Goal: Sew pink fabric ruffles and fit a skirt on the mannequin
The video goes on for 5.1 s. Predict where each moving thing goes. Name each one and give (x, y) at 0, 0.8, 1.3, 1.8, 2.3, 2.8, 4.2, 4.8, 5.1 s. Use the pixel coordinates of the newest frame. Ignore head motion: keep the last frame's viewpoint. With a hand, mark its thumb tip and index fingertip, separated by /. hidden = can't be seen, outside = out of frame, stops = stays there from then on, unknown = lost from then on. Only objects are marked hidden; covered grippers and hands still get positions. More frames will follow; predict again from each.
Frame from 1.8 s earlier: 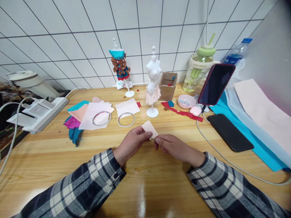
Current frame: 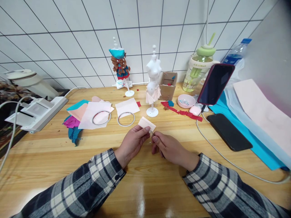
left hand: (151, 128)/(151, 125) (150, 128)/(151, 125) (151, 130)/(152, 127) (153, 132)/(153, 130) (153, 132)/(154, 129) (154, 133)/(154, 130) (151, 129)/(152, 126) stops
right hand: (152, 138)/(154, 144) (152, 139)/(155, 146) (155, 137)/(156, 144) (158, 138)/(158, 146) (157, 138)/(159, 147) (157, 139)/(161, 147) (152, 138)/(152, 142) stops

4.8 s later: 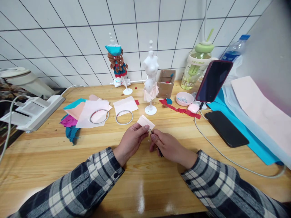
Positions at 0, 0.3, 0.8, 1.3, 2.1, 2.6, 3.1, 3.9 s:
right hand: (150, 136)/(150, 141) (151, 136)/(150, 141) (154, 136)/(156, 144) (155, 134)/(155, 143) (155, 134)/(156, 144) (155, 135)/(158, 145) (155, 134)/(158, 144) (152, 135)/(153, 141)

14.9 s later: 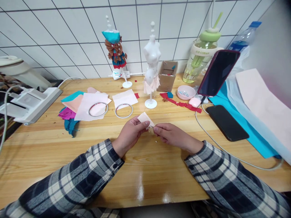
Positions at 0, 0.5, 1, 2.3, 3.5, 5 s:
right hand: (152, 128)/(158, 136) (152, 127)/(157, 136) (152, 130)/(152, 136) (152, 130)/(155, 137) (152, 129)/(158, 137) (151, 130)/(152, 135)

